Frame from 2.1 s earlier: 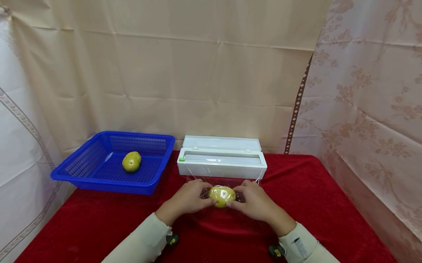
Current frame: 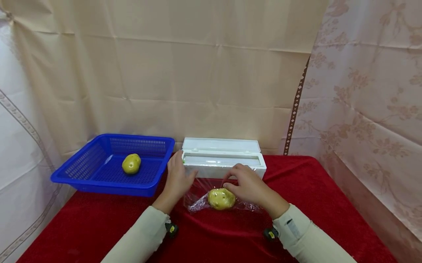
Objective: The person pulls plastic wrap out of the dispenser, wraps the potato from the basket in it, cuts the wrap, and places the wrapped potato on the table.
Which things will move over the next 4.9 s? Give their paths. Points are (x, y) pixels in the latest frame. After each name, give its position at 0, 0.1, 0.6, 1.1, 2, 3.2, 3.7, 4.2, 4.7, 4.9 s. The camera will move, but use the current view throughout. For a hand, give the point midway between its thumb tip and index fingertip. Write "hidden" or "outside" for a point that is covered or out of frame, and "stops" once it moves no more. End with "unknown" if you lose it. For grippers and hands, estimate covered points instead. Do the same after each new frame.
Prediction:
green slide cutter tab: (183, 161) (183, 161) (183, 161) (183, 161) hidden (186, 162) (188, 162) (192, 163) (194, 162) (196, 163)
right hand: (224, 184) (220, 179) (201, 163) (191, 159) (182, 160) (188, 162) (191, 162) (194, 162) (196, 162) (198, 162)

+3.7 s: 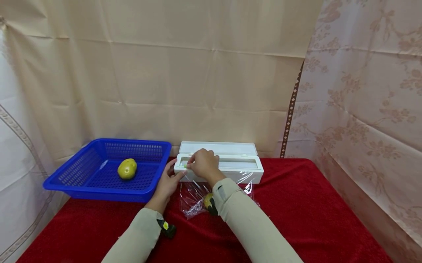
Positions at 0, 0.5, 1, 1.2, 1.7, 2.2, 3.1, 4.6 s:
green slide cutter tab: (186, 166) (189, 166) (192, 166) (194, 166) (197, 167) (204, 167) (209, 166) (219, 166)
right hand: (188, 165) (191, 166) (194, 166) (196, 166) (199, 166) (206, 166) (211, 167) (221, 167)

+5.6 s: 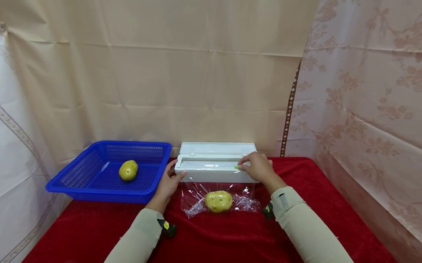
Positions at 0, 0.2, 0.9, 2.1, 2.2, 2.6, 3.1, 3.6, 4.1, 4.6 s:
green slide cutter tab: (237, 167) (239, 167) (246, 167) (255, 167) (255, 167) (258, 167) stops
left hand: (182, 165) (182, 166) (181, 165) (182, 166) (182, 166) (182, 166) (181, 166) (183, 166) (186, 175) (185, 184)
right hand: (239, 166) (241, 166) (250, 167) (258, 168) (258, 168) (261, 167) (254, 169) (253, 171) (258, 174) (264, 184)

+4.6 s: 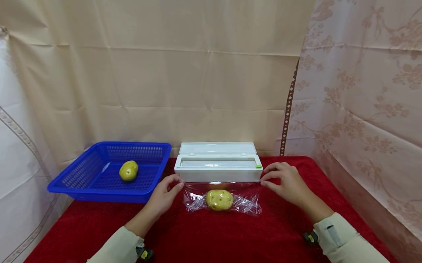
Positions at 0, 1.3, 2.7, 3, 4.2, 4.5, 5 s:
yellow potato: (219, 200) (219, 200) (220, 201) (220, 206) (218, 214) stops
clear plastic wrap sheet: (221, 197) (219, 198) (223, 206) (221, 213) (218, 220) (218, 219) (218, 213)
left hand: (184, 183) (187, 201) (214, 211) (212, 210) (214, 226) (217, 222) (219, 219)
right hand: (263, 183) (256, 199) (227, 202) (226, 209) (223, 227) (220, 227) (222, 223)

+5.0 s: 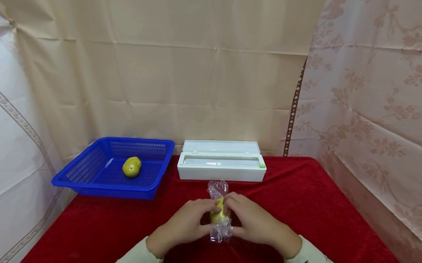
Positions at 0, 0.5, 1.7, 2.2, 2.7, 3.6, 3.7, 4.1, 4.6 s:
left hand: (221, 218) (221, 218) (221, 206) (222, 208) (221, 214) (220, 213) (220, 213) (223, 213) (215, 209)
right hand: (225, 222) (224, 211) (224, 210) (223, 209) (223, 212) (224, 211) (224, 209) (225, 211) (230, 213)

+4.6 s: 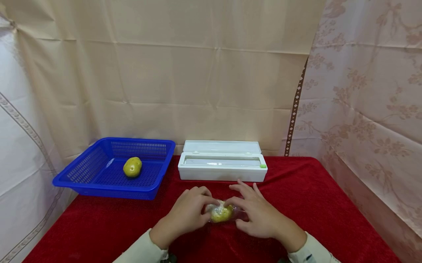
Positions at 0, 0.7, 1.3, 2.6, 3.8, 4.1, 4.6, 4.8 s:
clear plastic wrap sheet: (223, 213) (230, 223) (223, 223) (222, 212) (223, 221) stops
left hand: (215, 210) (215, 207) (219, 212) (220, 210) (224, 221) (221, 224) stops

